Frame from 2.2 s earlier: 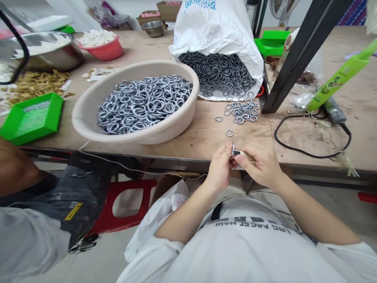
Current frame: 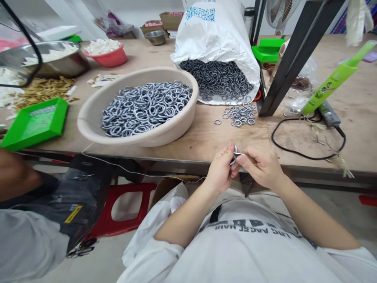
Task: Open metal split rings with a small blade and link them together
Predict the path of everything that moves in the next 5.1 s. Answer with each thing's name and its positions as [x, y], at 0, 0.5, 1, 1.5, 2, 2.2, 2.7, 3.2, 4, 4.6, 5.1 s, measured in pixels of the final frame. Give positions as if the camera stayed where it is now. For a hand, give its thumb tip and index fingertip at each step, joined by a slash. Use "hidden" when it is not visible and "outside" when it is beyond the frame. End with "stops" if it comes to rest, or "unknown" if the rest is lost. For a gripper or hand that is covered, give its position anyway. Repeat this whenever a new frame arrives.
small blade with pale handle: [240, 154] [241, 136] [216, 121] [243, 148] [243, 155] [243, 157] [236, 120] [249, 138] [254, 137] [247, 155] [247, 153]
bunch of metal split rings: [234, 155] [222, 157] [203, 155] [230, 152] [237, 155] [238, 156] [222, 154] [241, 146] [242, 158] [237, 157] [235, 155]
metal split ring: [217, 123] [217, 123] [224, 133] [232, 147] hidden hidden hidden hidden hidden hidden hidden
metal split ring: hidden hidden hidden [238, 123] [238, 123] [238, 123] [240, 131] [242, 140] hidden hidden hidden
left hand: [233, 140]/[234, 158] [225, 146]/[229, 163] [203, 141]/[209, 142] [230, 143]/[232, 154] [237, 145]/[236, 158] [237, 148]/[237, 161] [223, 143]/[227, 142] [241, 140]/[243, 150] [244, 148]/[244, 159] [239, 147]/[238, 160] [237, 147]/[236, 160]
right hand: [239, 159]/[243, 165] [234, 141]/[238, 143] [215, 124]/[218, 121] [230, 148]/[232, 145] [240, 159]/[245, 169] [241, 159]/[242, 170] [235, 123]/[238, 122] [241, 138]/[240, 144] [247, 139]/[242, 147] [245, 159]/[246, 168] [245, 153]/[251, 164]

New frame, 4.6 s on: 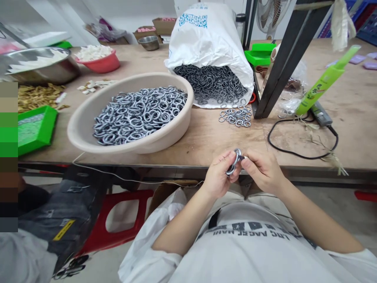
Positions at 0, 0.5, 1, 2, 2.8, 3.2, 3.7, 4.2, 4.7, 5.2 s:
small blade with pale handle: [244, 158] [244, 156] [238, 160] [246, 118] [246, 154] [246, 147] [239, 157] [248, 122] [244, 150] [235, 160]
bunch of metal split rings: hidden hidden hidden hidden [232, 150] [236, 162] [236, 164] [223, 158] [235, 156] [229, 156]
metal split ring: hidden hidden hidden hidden [247, 124] [247, 124] [247, 124] [242, 137] [236, 150] hidden
left hand: [235, 151]/[235, 163] [234, 151]/[234, 163] [233, 151]/[232, 161] [156, 97]/[154, 103] [230, 145]/[234, 155] [231, 153]/[235, 170] [234, 157]/[236, 173] [226, 148]/[231, 147] [234, 146]/[236, 159] [228, 144]/[229, 162]
right hand: [242, 162]/[244, 171] [242, 157]/[249, 167] [236, 164]/[242, 174] [236, 121]/[238, 120] [235, 157]/[238, 156] [237, 154]/[237, 157] [238, 157]/[247, 168] [243, 125]/[248, 129] [234, 155]/[233, 151] [232, 165]/[241, 169]

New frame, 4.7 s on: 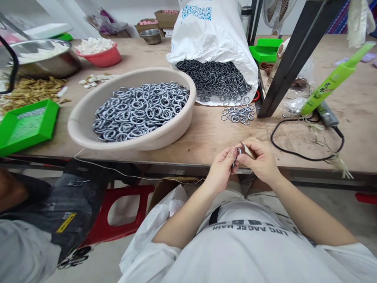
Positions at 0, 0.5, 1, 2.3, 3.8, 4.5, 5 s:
small blade with pale handle: [247, 150] [237, 160] [235, 157] [234, 144] [232, 116] [241, 135] [232, 158]
bunch of metal split rings: [237, 156] [232, 156] [230, 154] [229, 153] [210, 142] [231, 155] [229, 160]
left hand: [237, 146]/[238, 159] [231, 144]/[231, 162] [229, 145]/[227, 162] [227, 143]/[229, 160] [213, 134]/[216, 130] [228, 141]/[232, 158] [227, 145]/[227, 161]
right hand: [237, 155]/[236, 151] [234, 165]/[243, 169] [230, 159]/[243, 168] [231, 151]/[231, 146] [223, 120]/[227, 123] [231, 140]/[235, 146] [231, 165]/[236, 173]

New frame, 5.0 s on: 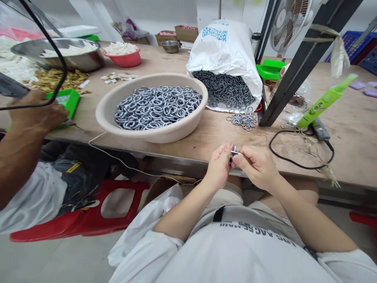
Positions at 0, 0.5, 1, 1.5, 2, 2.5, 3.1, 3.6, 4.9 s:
small blade with pale handle: [235, 153] [244, 132] [229, 116] [249, 139] [245, 149] [248, 142] [242, 120] [245, 135] [247, 133]
bunch of metal split rings: [233, 154] [199, 121] hidden hidden hidden hidden hidden hidden hidden
bunch of metal split rings: hidden hidden hidden [238, 148] [239, 151] [240, 157] [222, 149] [233, 138] [236, 142]
left hand: [233, 141]/[231, 156] [196, 114]/[200, 125] [176, 97]/[170, 92] [241, 138]/[241, 154] [239, 139]/[237, 157] [238, 144]/[237, 162] [223, 137]/[225, 141] [232, 133]/[232, 140] [239, 133]/[238, 143]
right hand: [234, 158]/[237, 167] [243, 126]/[247, 138] [226, 120]/[231, 118] [239, 145]/[241, 145] [244, 150]/[245, 158] [248, 143]/[254, 155] [235, 124]/[238, 124] [237, 137]/[234, 134] [239, 134]/[238, 133]

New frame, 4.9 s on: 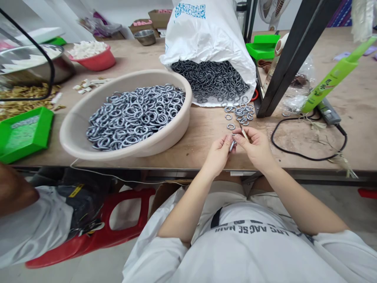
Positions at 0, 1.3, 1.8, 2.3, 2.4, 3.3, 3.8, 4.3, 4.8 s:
small blade with pale handle: [244, 133] [243, 151] [242, 154] [239, 157] [239, 157] [257, 148] [236, 142] [242, 152] [237, 161]
bunch of metal split rings: [232, 145] [233, 152] [237, 155] [235, 151] [235, 152] [229, 149] [203, 154] [232, 161] [232, 158]
left hand: [234, 134]/[235, 145] [237, 141]/[235, 155] [241, 142]/[238, 155] [236, 141]/[235, 155] [234, 141]/[235, 154] [227, 142]/[232, 149] [204, 144]/[207, 144] [235, 152]/[234, 161] [231, 150]/[230, 161]
right hand: [234, 136]/[234, 134] [242, 153]/[247, 161] [240, 159]/[250, 166] [240, 158]/[251, 167] [236, 164]/[247, 171] [252, 148]/[254, 159] [229, 150]/[232, 146] [232, 157]/[235, 153] [234, 167]/[242, 172]

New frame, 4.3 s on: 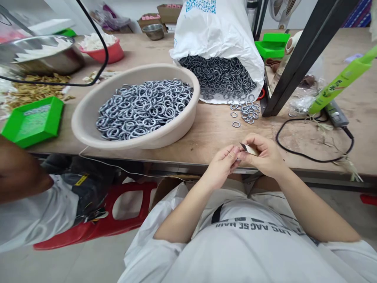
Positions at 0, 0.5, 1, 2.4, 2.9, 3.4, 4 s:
small blade with pale handle: [248, 149] [243, 157] [247, 122] [245, 150] [238, 112] [241, 124] [243, 135]
bunch of metal split rings: [238, 156] [238, 154] [235, 157] [240, 149] [231, 153] [230, 136] [241, 149]
metal split ring: [236, 124] [236, 124] [236, 124] [239, 146] hidden hidden hidden
metal split ring: [234, 115] [234, 115] [234, 115] [234, 115] [233, 123] [231, 133] hidden
left hand: [241, 147]/[239, 157] [238, 146]/[235, 157] [237, 153]/[236, 163] [239, 141]/[238, 155] [231, 145]/[236, 149] [227, 132]/[229, 140] [240, 139]/[238, 155]
right hand: [238, 152]/[241, 149] [239, 162]/[247, 169] [239, 129]/[244, 132] [241, 156]/[252, 165] [233, 117]/[238, 113] [231, 125]/[234, 128] [242, 140]/[242, 143]

